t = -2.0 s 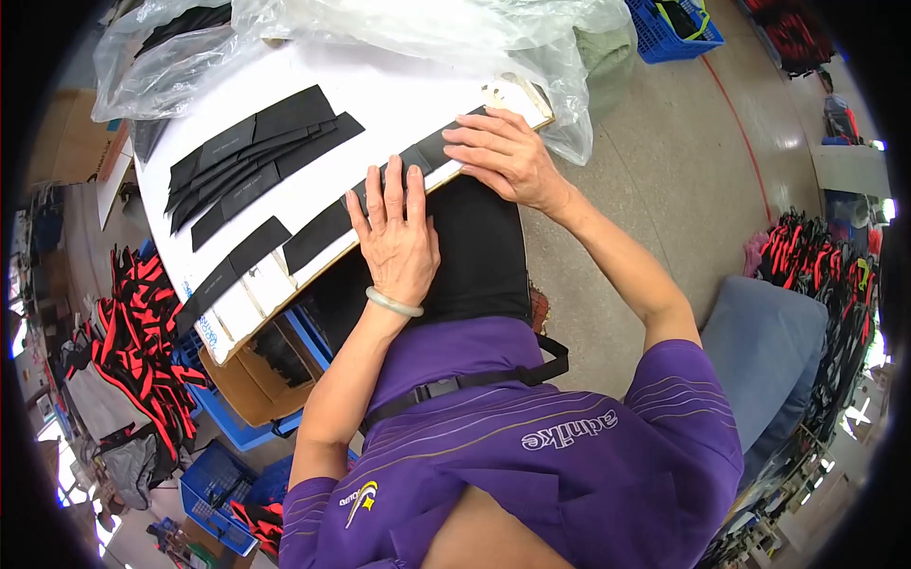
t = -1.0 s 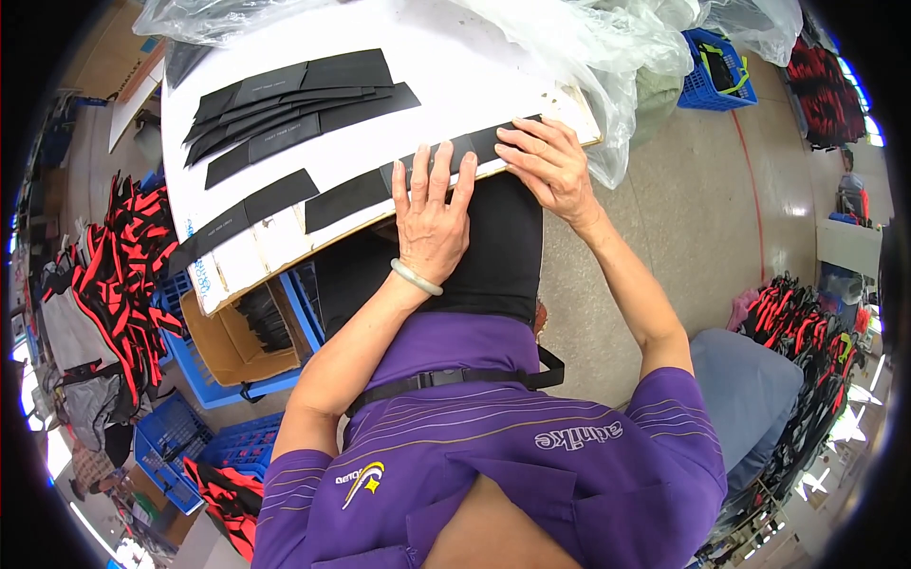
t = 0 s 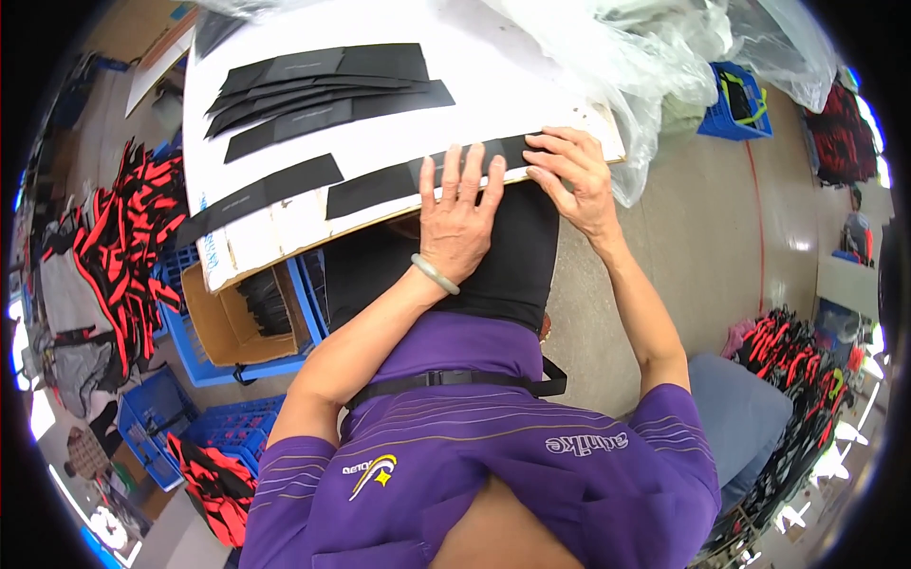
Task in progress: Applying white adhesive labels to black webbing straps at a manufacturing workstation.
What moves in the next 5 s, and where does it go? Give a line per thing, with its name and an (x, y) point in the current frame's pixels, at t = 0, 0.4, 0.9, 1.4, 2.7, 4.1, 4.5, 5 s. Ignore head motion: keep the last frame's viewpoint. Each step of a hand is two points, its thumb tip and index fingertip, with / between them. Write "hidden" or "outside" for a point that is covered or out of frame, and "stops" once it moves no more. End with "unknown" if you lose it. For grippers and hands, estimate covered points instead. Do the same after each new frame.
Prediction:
black webbing strap with sleeve: (447, 169) (460, 167) (449, 170) (455, 168) (260, 198) (246, 199) stops
black webbing strap with sleeve: (316, 118) (316, 118) (316, 118) (316, 118) (309, 104) (347, 108) (380, 100) (377, 85)
left hand: (479, 203)/(499, 162) (499, 197)/(509, 159) (474, 203)/(494, 165) (468, 203)/(495, 164) (265, 214)/(265, 193) (318, 57)/(355, 76) (332, 46)/(390, 60) (315, 31)/(373, 73)
right hand: (529, 171)/(526, 156) (379, 193)/(373, 169) (551, 147)/(560, 125) (557, 146)/(575, 138) (325, 108)/(333, 101) (392, 168)/(409, 120) (423, 149)/(426, 128) (422, 145)/(440, 120)

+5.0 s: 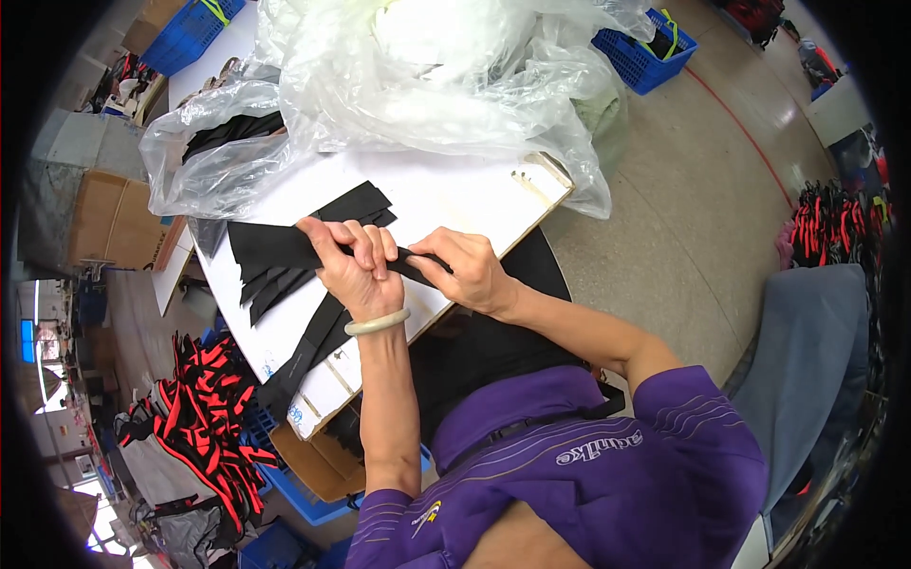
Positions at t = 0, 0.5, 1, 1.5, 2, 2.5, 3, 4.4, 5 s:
black webbing strap with sleeve: (356, 249) (361, 238) (398, 270) (384, 240) (347, 311) (343, 302) (332, 313) (332, 312) (350, 304)
small white label strip: hidden hidden hidden (407, 139) (363, 285) (406, 297) (416, 301) (390, 313) (391, 308)
left hand: (294, 231)/(348, 244) (320, 214)/(360, 224) (415, 249)/(422, 266) (406, 213)/(397, 194) (374, 284)/(360, 265) (277, 272)/(308, 277) (273, 296)/(316, 289) (265, 301)/(311, 309) (285, 281)/(324, 296)
right hand: (413, 271)/(415, 248) (416, 267)/(418, 243) (421, 32)/(423, 33) (444, 155)/(452, 147) (410, 278)/(405, 269) (428, 307)/(433, 288) (408, 309)/(425, 291) (406, 325)/(404, 305) (400, 322)/(403, 312)

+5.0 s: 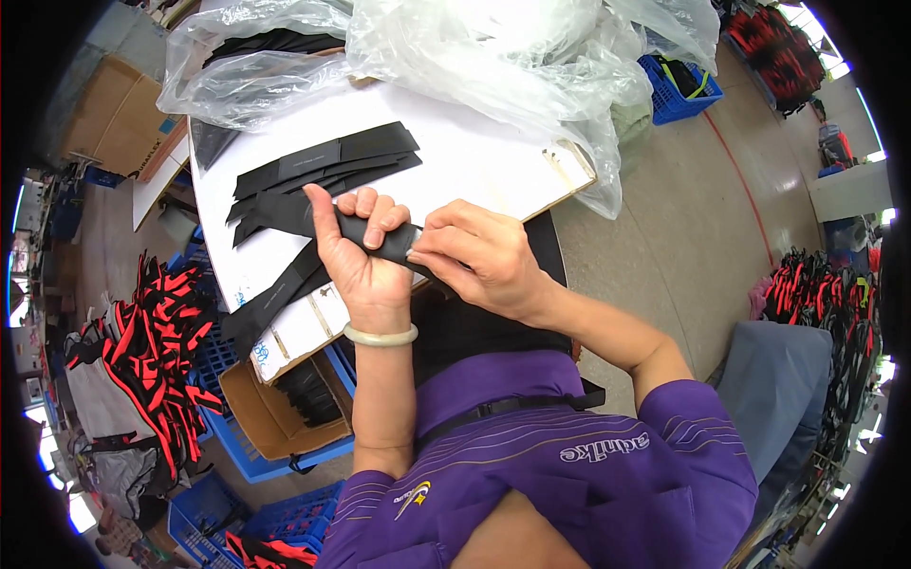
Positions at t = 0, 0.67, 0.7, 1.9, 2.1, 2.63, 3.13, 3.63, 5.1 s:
black webbing strap with sleeve: (364, 232) (356, 234) (359, 237) (454, 176) (461, 216) (468, 215) (468, 217) stops
left hand: (300, 191)/(341, 216) (294, 197)/(333, 220) (294, 197)/(334, 222) (419, 245)/(424, 241) (481, 271)/(469, 222) (477, 258)/(481, 213) (486, 258)/(492, 213) stops
right hand: (420, 259)/(429, 246) (422, 293)/(408, 251) (424, 293)/(409, 252) (494, 186)/(495, 176) (493, 224)/(488, 215) (520, 233)/(511, 206) stops

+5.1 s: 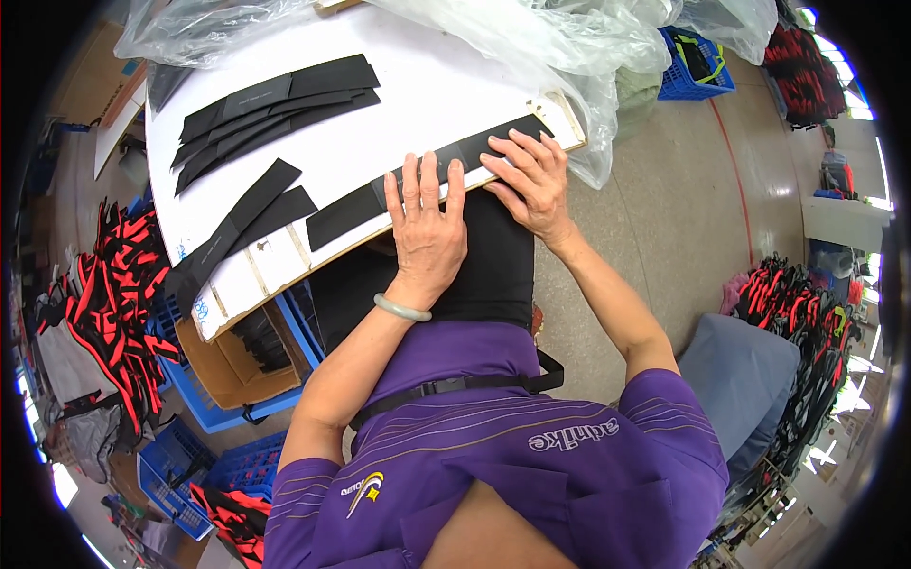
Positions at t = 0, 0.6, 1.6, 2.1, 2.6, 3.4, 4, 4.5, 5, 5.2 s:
black webbing strap with sleeve: (426, 174) (425, 176) (417, 186) (415, 200) (247, 224) (230, 229) stops
black webbing strap with sleeve: (260, 95) (260, 95) (260, 95) (260, 95) (255, 100) (296, 164) (325, 154) (327, 120) (353, 125) (359, 146)
left hand: (453, 211)/(458, 165) (454, 207)/(455, 166) (477, 207)/(474, 164) (463, 214)/(466, 185) (265, 229)/(254, 215) (271, 139)/(284, 123) (274, 119)/(303, 116) (291, 84)/(317, 86) (329, 82)/(355, 111) (339, 97)/(363, 128)
right hand: (492, 186)/(487, 161) (478, 188)/(479, 164) (354, 213)/(358, 196) (342, 181)/(346, 165) (291, 101)/(294, 88) (355, 179)/(371, 168) (377, 176)/(377, 165) (387, 153)/(393, 139) (396, 154)/(404, 131) outside

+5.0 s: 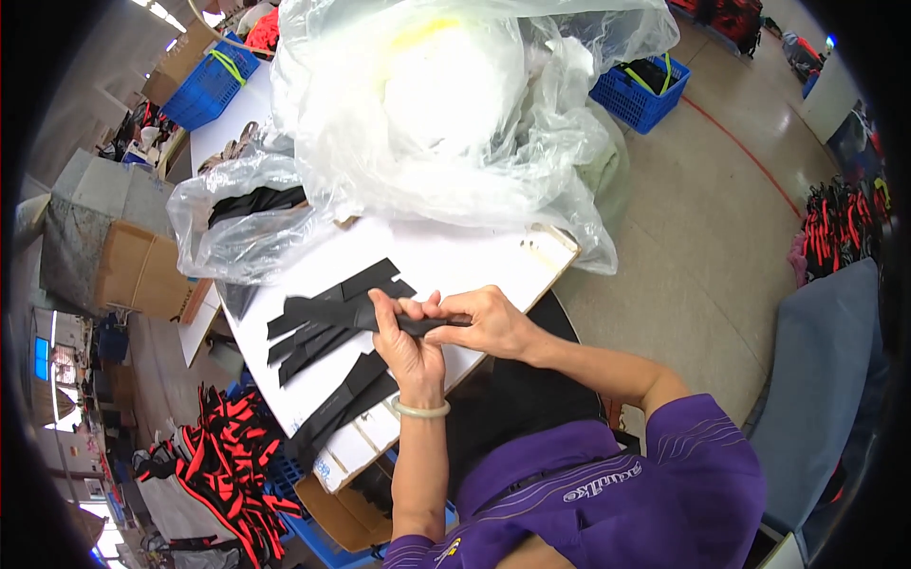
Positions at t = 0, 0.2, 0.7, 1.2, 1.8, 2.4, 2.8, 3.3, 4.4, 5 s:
black webbing strap with sleeve: (399, 319) (411, 330) (438, 333) (395, 301) (389, 339) (381, 340) (368, 362) (362, 363) (349, 401) (344, 402)
small white label strip: hidden hidden hidden (411, 239) (391, 332) (407, 335) (397, 363) (369, 357) (383, 406) (382, 404)
left hand: (368, 297)/(394, 312) (380, 301)/(406, 318) (431, 306)/(441, 324) (406, 277)/(406, 254) (402, 328)/(411, 329) (414, 362)/(405, 332) (390, 360)/(394, 359) (363, 359)/(375, 369) (278, 412)/(310, 406) (287, 414)/(318, 400)
right hand: (435, 335)/(434, 315) (429, 154)/(436, 155) (428, 120)/(432, 112) (447, 231)/(430, 212) (432, 341)/(426, 326) (432, 343)/(431, 333) (418, 366)/(413, 353) (396, 367)/(395, 355) (395, 411)/(402, 395) (393, 408)/(403, 402)

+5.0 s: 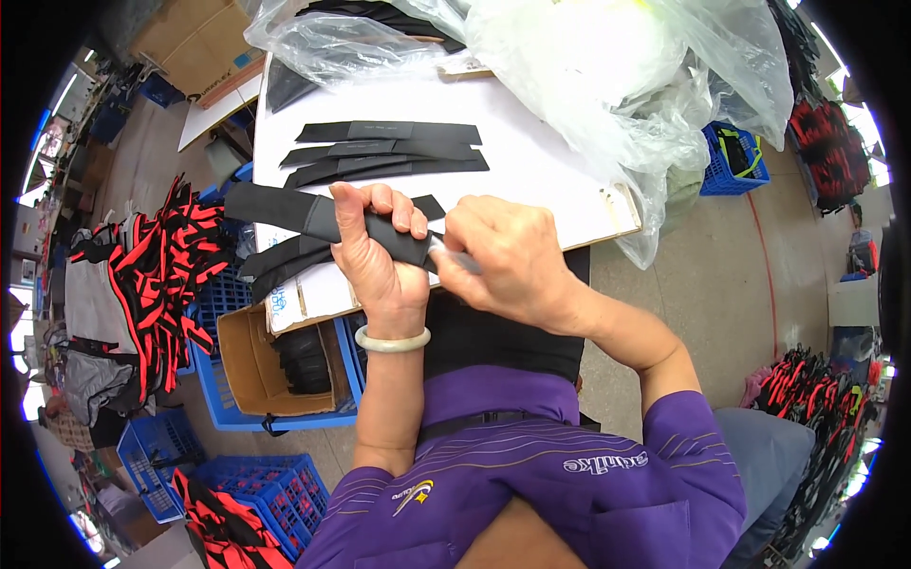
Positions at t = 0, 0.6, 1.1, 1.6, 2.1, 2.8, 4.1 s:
black webbing strap with sleeve: (370, 228) (383, 220) (385, 225) (394, 228) (435, 245) (507, 237) (507, 238)
left hand: (324, 195)/(365, 200) (324, 183)/(374, 200) (324, 181)/(369, 201) (341, 187)/(389, 207) (384, 212)/(453, 214) (525, 279)/(531, 236) (526, 277)/(542, 232)
right hand: (445, 251)/(467, 248) (451, 259)/(461, 247) (447, 280)/(439, 246) (455, 297)/(450, 259) (493, 294)/(504, 254) (553, 245)/(551, 223) (566, 248)/(556, 224)

